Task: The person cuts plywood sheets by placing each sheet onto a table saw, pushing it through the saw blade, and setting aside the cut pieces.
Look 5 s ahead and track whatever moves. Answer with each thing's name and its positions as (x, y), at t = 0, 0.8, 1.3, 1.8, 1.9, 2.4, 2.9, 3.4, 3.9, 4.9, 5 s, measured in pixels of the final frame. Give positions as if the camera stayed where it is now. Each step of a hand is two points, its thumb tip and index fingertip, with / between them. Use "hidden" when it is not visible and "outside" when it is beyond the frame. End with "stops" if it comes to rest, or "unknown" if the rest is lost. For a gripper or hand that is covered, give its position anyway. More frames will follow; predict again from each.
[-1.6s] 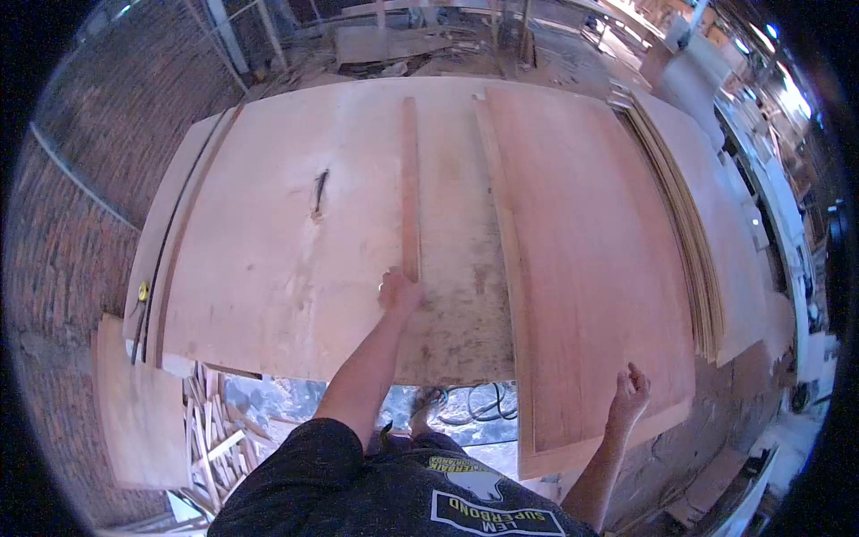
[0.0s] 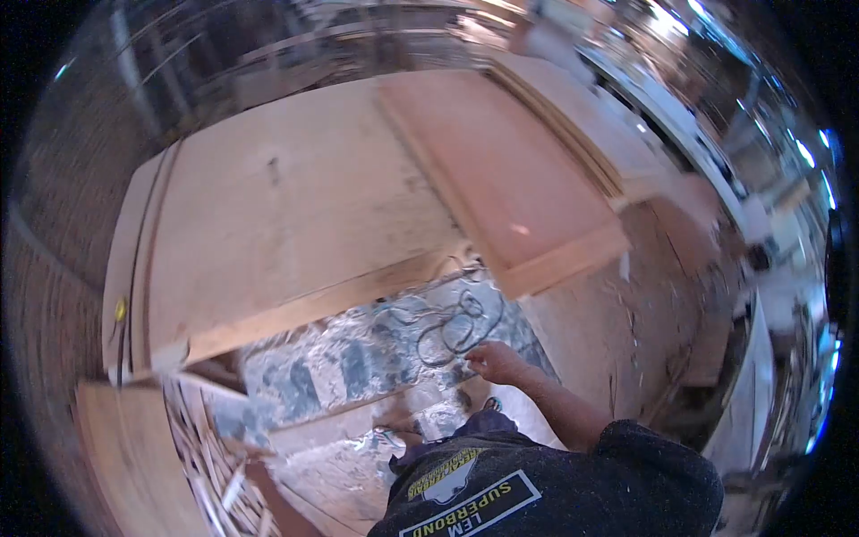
pinkish plywood sheet: (577, 114) (577, 114) (577, 114) (577, 114) (577, 114) (579, 137) (576, 136) (579, 139) (582, 155) (687, 151) (690, 157)
left hand: (255, 455)/(247, 452) (647, 298)/(642, 298) (631, 190)/(631, 197) (614, 165)/(613, 169) (613, 164)/(607, 167) (609, 163)/(599, 163) (594, 162)/(587, 166) (590, 152)/(588, 156) (621, 147)/(613, 146) (690, 173)/(681, 175) (676, 201)/(663, 201)
right hand: (473, 366)/(473, 361) (631, 413)/(629, 413) (617, 408)/(615, 412) (671, 298)/(673, 301) (684, 248)/(684, 251) (663, 167)/(666, 167) (662, 165)/(664, 167) (664, 177)/(664, 180) (675, 213)/(673, 215) (755, 185)/(751, 175) (751, 185)/(749, 181)

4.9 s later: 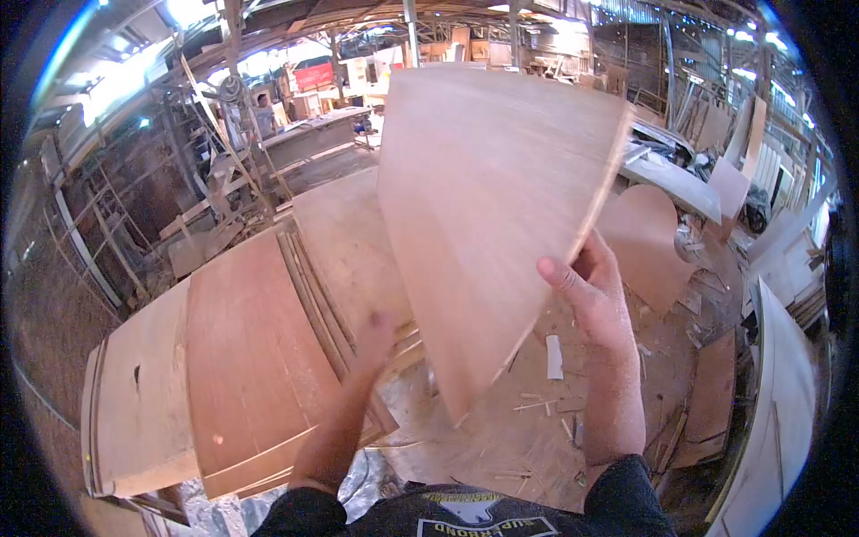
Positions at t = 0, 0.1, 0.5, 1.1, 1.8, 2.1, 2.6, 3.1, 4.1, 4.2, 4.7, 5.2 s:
pinkish plywood sheet: (483, 215) (501, 217) (494, 286) (408, 364) (361, 389) (376, 384) (355, 398) (314, 476) outside outside hidden outside
left hand: (395, 305)/(393, 311) (418, 357)/(405, 360) (395, 376)/(377, 381) (282, 428)/(268, 419) (330, 510)/(353, 511) (353, 508)/(368, 502) (306, 520)/(314, 513) outside unknown
right hand: (545, 258)/(554, 210) (572, 244)/(582, 220) (601, 340)/(608, 329) (459, 501)/(450, 496) (367, 522)/(347, 525) (431, 524)/(420, 525) (509, 418)/(506, 418) (461, 445)/(443, 441) outside outside (146, 507)/(145, 509) (149, 497)/(151, 497)

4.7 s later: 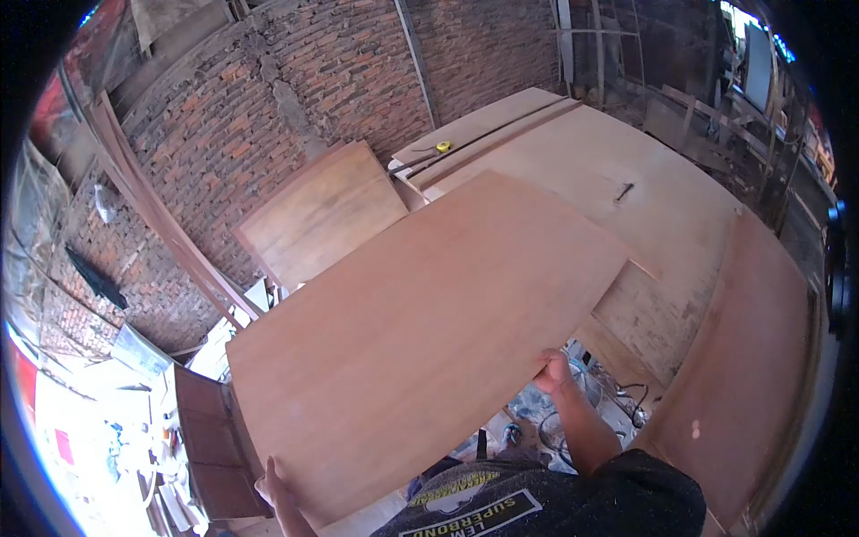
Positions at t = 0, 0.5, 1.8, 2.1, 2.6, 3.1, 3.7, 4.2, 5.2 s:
pinkish plywood sheet: (416, 336) (406, 289) (444, 258) (452, 253) (471, 243) (487, 235) (500, 225) (502, 222) (508, 223)
left hand: (269, 457)/(277, 478) (286, 399)/(294, 410) (318, 371)/(327, 374) (332, 372)/(334, 372) (353, 377)/(343, 363) (363, 359)/(358, 355) (374, 341)/(377, 347) (383, 331)/(388, 338) (401, 336)/(404, 343)
right hand: (541, 354)/(526, 340) (524, 307)/(521, 304) (527, 285)/(549, 281) (534, 277)/(551, 278) (548, 269)/(558, 266) (561, 264)/(569, 262) (572, 248)/(585, 248) (572, 248)/(590, 247) (525, 290)/(554, 283)

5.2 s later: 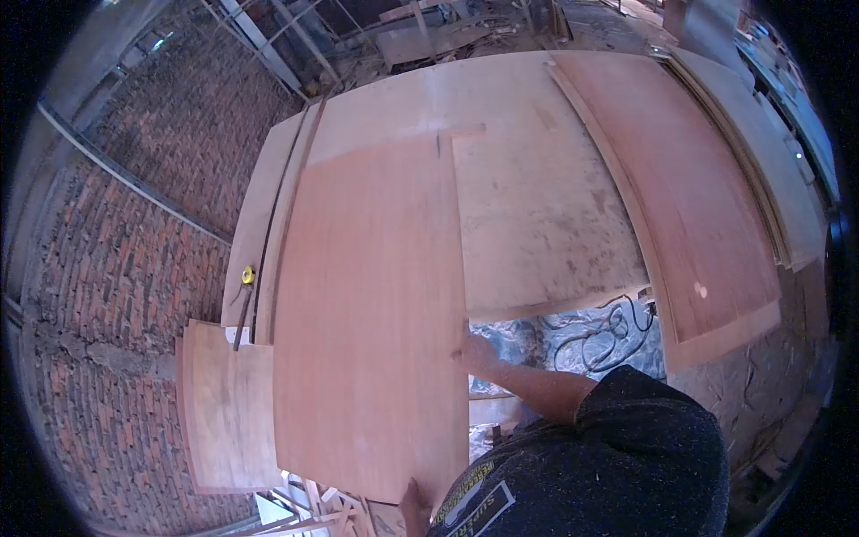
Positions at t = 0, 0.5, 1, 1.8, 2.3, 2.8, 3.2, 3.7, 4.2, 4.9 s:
pinkish plywood sheet: (373, 309) (373, 277) (370, 249) (350, 273) (353, 271) (368, 242) (373, 211) (376, 177) (362, 167) (367, 157)
left hand: (410, 483)/(418, 482) (410, 448)/(413, 448) (410, 405)/(409, 403) (375, 431)/(341, 403) (366, 419)/(349, 390) (365, 397)/(352, 368) (365, 364)/(352, 336) (365, 315)/(354, 287) (367, 280)/(356, 256) (368, 273)/(356, 246)
right hand: (456, 355)/(471, 318) (456, 310)/(467, 276) (451, 273)/(460, 240) (454, 424)/(455, 393) (453, 425)/(456, 399) (455, 399)/(458, 374) (454, 359)/(457, 334) (455, 297)/(456, 277) (443, 262)/(449, 240) (461, 254)/(460, 247)

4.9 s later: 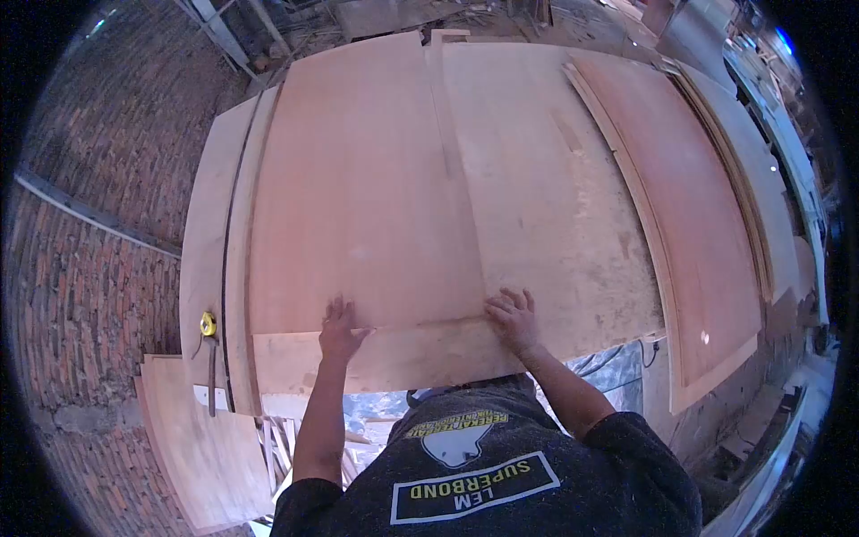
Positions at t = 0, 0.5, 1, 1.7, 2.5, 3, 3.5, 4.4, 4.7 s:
pinkish plywood sheet: (360, 181) (369, 156) (367, 137) (369, 121) (370, 106) (366, 91) (368, 76) (404, 33) (444, 31)
narrow plywood offcut strip: hidden hidden hidden (447, 114) (446, 102) (450, 85) (448, 71) (547, 114) (571, 108)
left hand: (370, 333)/(350, 301) (366, 306)/(347, 274) (362, 269)/(346, 240) (363, 230)/(345, 204) (356, 210)/(343, 183) (359, 170)/(346, 147) (354, 156)/(338, 123) (375, 56)/(375, 55) (431, 60)/(430, 61)
right hand: (492, 318)/(489, 309) (487, 288)/(487, 279) (481, 246)/(482, 239) (473, 207)/(473, 201) (469, 181)/(468, 175) (481, 151)/(481, 148) (474, 124)/(482, 118) (561, 203)/(576, 188) (527, 107)/(518, 111)

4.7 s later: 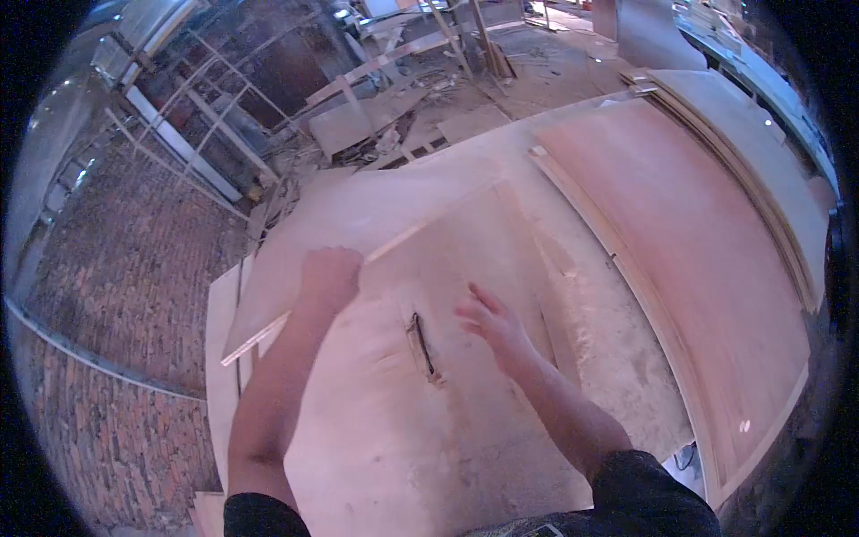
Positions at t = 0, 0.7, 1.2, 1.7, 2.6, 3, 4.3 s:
pinkish plywood sheet: (349, 222) (408, 307) (465, 326) (559, 312) (658, 289) (686, 323) (725, 314)
narrow plywood offcut strip: (537, 268) hidden hidden hidden hidden hidden (555, 299)
left hand: (344, 274)/(346, 272) (248, 472)/(250, 476) (349, 506)/(372, 492) (476, 520)/(476, 498) (602, 478)/(593, 463) (610, 516)/(600, 503) (592, 409)/(573, 409)
right hand: (473, 303)/(471, 292) (521, 367)/(505, 346) (622, 405)/(602, 373) (727, 378)/(711, 353) (771, 398)/(766, 391) (741, 463)/(741, 448) (750, 505)/(746, 509)

